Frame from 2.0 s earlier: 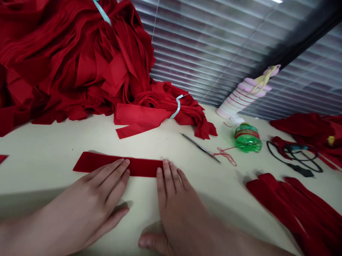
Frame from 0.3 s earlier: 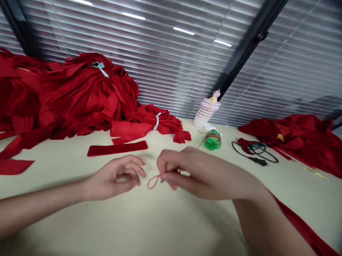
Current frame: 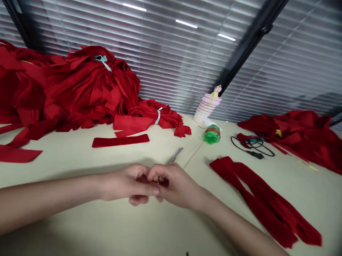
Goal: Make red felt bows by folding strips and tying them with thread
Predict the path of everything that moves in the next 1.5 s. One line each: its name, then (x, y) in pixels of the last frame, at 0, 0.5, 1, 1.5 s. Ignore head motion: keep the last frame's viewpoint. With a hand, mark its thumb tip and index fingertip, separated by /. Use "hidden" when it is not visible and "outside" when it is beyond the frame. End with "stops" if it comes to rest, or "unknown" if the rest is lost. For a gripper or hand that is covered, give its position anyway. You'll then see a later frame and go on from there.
red thread: (159, 183) (137, 161) (136, 147) (134, 149)
left hand: (164, 193)/(160, 195) (121, 167)/(117, 181) (107, 149)/(100, 155) (101, 156)/(85, 161)
right hand: (150, 186)/(150, 188) (159, 153)/(154, 169) (156, 161)/(154, 167) (168, 149)/(178, 161)

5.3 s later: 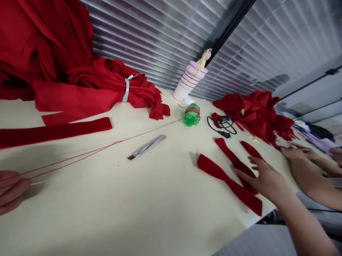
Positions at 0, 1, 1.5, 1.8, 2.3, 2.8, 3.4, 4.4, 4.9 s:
red thread: hidden hidden hidden hidden (38, 182) (46, 178) (104, 169) outside (8, 233)
long red felt strip: (230, 183) (230, 183) (239, 169) (254, 185) hidden hidden hidden hidden hidden
long red felt strip: (236, 164) (254, 157) (256, 158) hidden hidden hidden hidden hidden hidden
right hand: (235, 167)/(244, 160) (240, 162)/(243, 156) (232, 167)/(233, 167) unknown

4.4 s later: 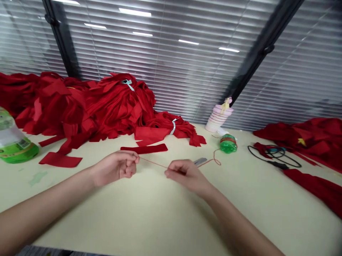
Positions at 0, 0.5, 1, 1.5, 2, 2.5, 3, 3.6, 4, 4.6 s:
red thread: (153, 163) (157, 176) (157, 183) (164, 169) (162, 170) (156, 176) (165, 178) (163, 173) (162, 172) (160, 175)
silver utility knife: (199, 162) (199, 162) (199, 162) (199, 162) (199, 162) (199, 162) (199, 162) (187, 157) (174, 164) (166, 165)
left hand: (137, 158)/(136, 162) (141, 163)/(143, 164) (165, 156)/(168, 170) (167, 163)/(166, 177) (161, 152)/(166, 161) (159, 152)/(165, 158) (162, 157)/(163, 167) (152, 160)/(161, 157) (152, 163)/(162, 153) (155, 166)/(164, 163)
right hand: (162, 173)/(168, 180) (171, 158)/(179, 170) (166, 164)/(170, 175) (168, 163)/(175, 174) (163, 170)/(171, 180) (163, 180)/(174, 185) (183, 162)/(182, 164) (190, 159)/(186, 157) (173, 163)/(168, 162) (169, 166)/(162, 162)

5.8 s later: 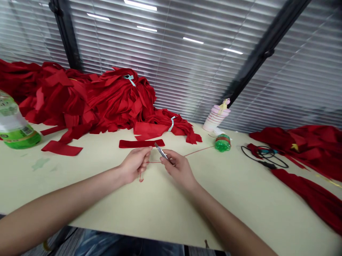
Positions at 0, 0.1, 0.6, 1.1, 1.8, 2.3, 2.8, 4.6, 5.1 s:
red thread: (154, 162) (153, 162) (152, 160) (155, 153) (162, 152) (155, 160) (149, 163) (135, 174) (135, 174)
silver utility knife: (163, 154) (160, 154) (158, 154) (161, 149) (170, 142) (168, 156) (227, 143) (206, 151) (206, 151)
left hand: (154, 146)/(146, 155) (153, 148)/(143, 155) (153, 152)/(140, 155) (152, 148)/(133, 151) (151, 149)/(135, 150) (153, 145)/(146, 154) (146, 141)/(154, 150) (140, 151)/(145, 150) (141, 162)/(147, 156)
right hand: (162, 158)/(160, 153) (159, 160)/(157, 156) (158, 160)/(156, 158) (163, 156)/(161, 152) (188, 142)/(189, 143) (166, 154)/(163, 156) (219, 145)/(218, 148) unknown

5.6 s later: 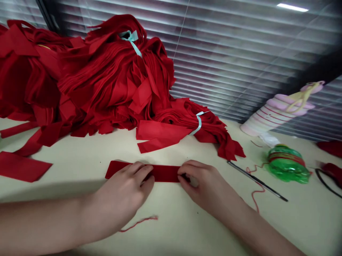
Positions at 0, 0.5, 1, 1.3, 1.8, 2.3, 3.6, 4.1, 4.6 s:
folded red felt strip: (155, 173) (153, 180) (151, 178) (149, 177) (149, 178) (150, 176) (151, 177) (151, 178) (145, 176)
left hand: (135, 190)/(152, 182) (145, 183)/(149, 192) (144, 180)/(149, 182) (147, 178)/(147, 182) (146, 176)/(150, 179) (143, 178)/(145, 182) (128, 182)/(139, 182) (133, 179)/(140, 182) unknown
right hand: (184, 176)/(179, 181) (166, 181)/(158, 185) (156, 180)/(149, 183) (153, 180)/(149, 182) (153, 180)/(149, 181) (154, 180)/(151, 184) (154, 176)/(158, 185) (156, 175)/(157, 185) (156, 175)/(152, 181)

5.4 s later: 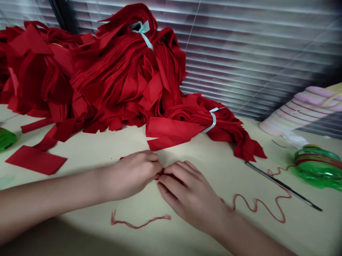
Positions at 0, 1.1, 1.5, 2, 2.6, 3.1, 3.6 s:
left hand: (157, 170)/(156, 179) (158, 173)/(157, 181) (156, 176)/(157, 182) (154, 173)/(155, 184) (155, 172)/(155, 185) (154, 173)/(154, 185) (148, 174)/(156, 173)
right hand: (165, 183)/(161, 183) (164, 176)/(163, 183) (165, 175)/(164, 183) (168, 170)/(164, 172) (166, 171)/(164, 179) (166, 179)/(162, 184) (164, 179)/(162, 179)

